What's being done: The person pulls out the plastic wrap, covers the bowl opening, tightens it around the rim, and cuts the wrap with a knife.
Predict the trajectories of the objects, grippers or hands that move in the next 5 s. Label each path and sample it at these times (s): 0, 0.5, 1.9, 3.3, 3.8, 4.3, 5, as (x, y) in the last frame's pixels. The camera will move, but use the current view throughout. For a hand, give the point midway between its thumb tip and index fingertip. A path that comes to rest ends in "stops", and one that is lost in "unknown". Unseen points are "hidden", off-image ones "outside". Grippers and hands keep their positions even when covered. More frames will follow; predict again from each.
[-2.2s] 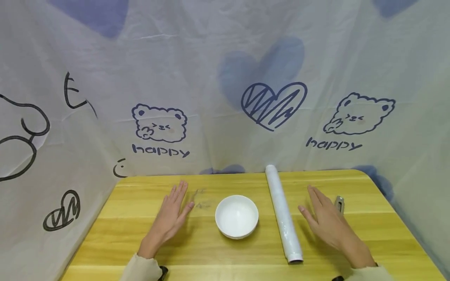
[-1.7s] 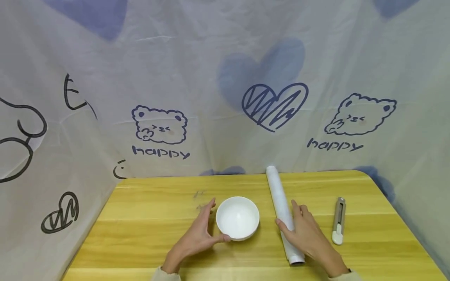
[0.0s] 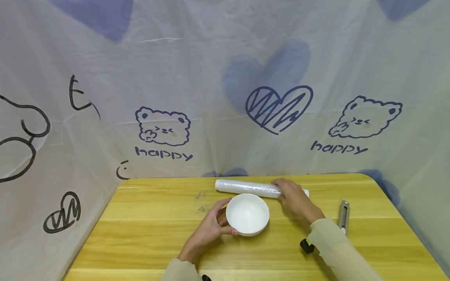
white bowl: (247, 215) (250, 212) (253, 206) stops
roll of plastic wrap: (262, 190) (253, 186) (248, 185) (250, 187) (249, 186) stops
left hand: (234, 210) (235, 207) (231, 186) (229, 175) (228, 171) (226, 162) (225, 150)
right hand: (272, 186) (264, 181) (260, 182) (263, 173) (263, 169) (263, 161) (264, 150)

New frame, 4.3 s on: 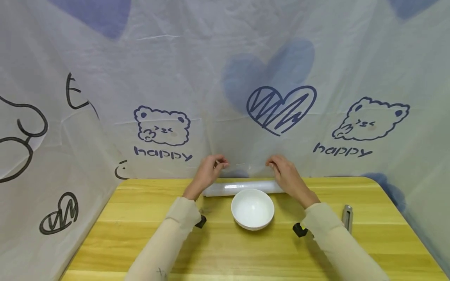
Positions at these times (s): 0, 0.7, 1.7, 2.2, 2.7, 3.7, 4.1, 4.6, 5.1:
left hand: (226, 163) (225, 151) (227, 138) (228, 141) (227, 169) (227, 228) (228, 236) (229, 246) (231, 238)
right hand: (264, 163) (265, 152) (270, 138) (274, 141) (279, 170) (280, 229) (277, 238) (276, 250) (272, 243)

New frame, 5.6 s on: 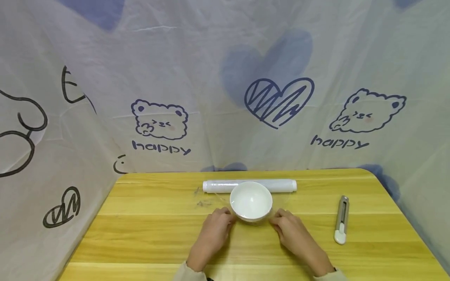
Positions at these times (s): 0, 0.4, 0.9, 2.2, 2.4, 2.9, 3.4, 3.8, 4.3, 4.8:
white bowl: (251, 201) (251, 201) (251, 201) (250, 200) (249, 200) (249, 199) (249, 200) (248, 203) (242, 204) (240, 203)
roll of plastic wrap: (250, 185) (250, 184) (250, 184) (250, 184) (250, 184) (250, 183) (252, 184) (257, 190) (265, 202) (265, 211)
left hand: (232, 218) (234, 213) (226, 203) (225, 193) (225, 193) (232, 211) (240, 211) (239, 211) (236, 205) (232, 203)
right hand: (267, 221) (264, 216) (267, 206) (268, 192) (267, 193) (277, 188) (265, 178) (270, 187) (270, 204) (267, 209)

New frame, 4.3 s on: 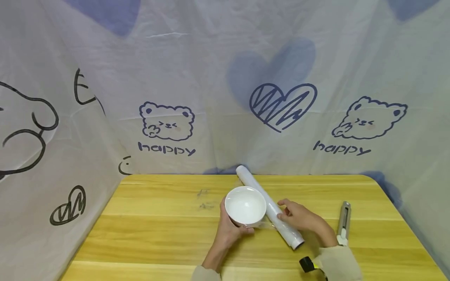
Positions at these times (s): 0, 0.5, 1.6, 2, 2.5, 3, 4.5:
roll of plastic wrap: (267, 205) (268, 214) (271, 212) (276, 203) (275, 200) (281, 205) (282, 213)
right hand: (273, 207) (269, 212) (267, 201) (269, 194) (272, 187) (276, 191) (277, 202)

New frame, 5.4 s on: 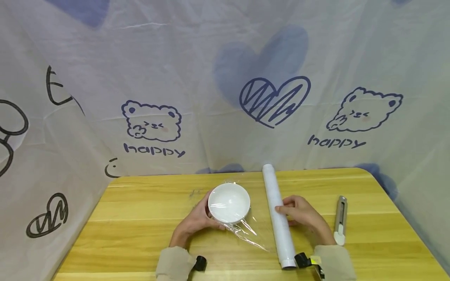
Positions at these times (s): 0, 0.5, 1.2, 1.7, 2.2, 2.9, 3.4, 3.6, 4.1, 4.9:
gray utility knife: (341, 220) (341, 220) (341, 220) (340, 220) (337, 214) (334, 204) stops
left hand: (222, 203) (222, 204) (221, 203) (221, 203) (221, 203) (222, 203) (221, 203) (222, 203) (221, 203) (210, 199)
right hand: (275, 203) (276, 200) (294, 189) (336, 205) unknown

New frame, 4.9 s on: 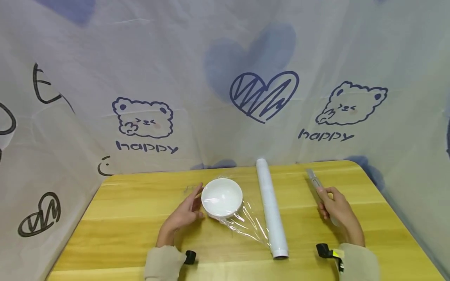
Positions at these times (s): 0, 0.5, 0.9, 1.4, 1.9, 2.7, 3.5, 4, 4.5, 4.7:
gray utility knife: (321, 195) (290, 182) (262, 173) (263, 171) (263, 171) (259, 166) (260, 171) (260, 176) (261, 185) (260, 189)
left hand: (204, 194) (226, 164) (245, 161) (246, 163) (250, 167) stops
right hand: (312, 187) (280, 174) (259, 172) (258, 173) (258, 168) (257, 172) (259, 179) (259, 185) (260, 190) (261, 193)

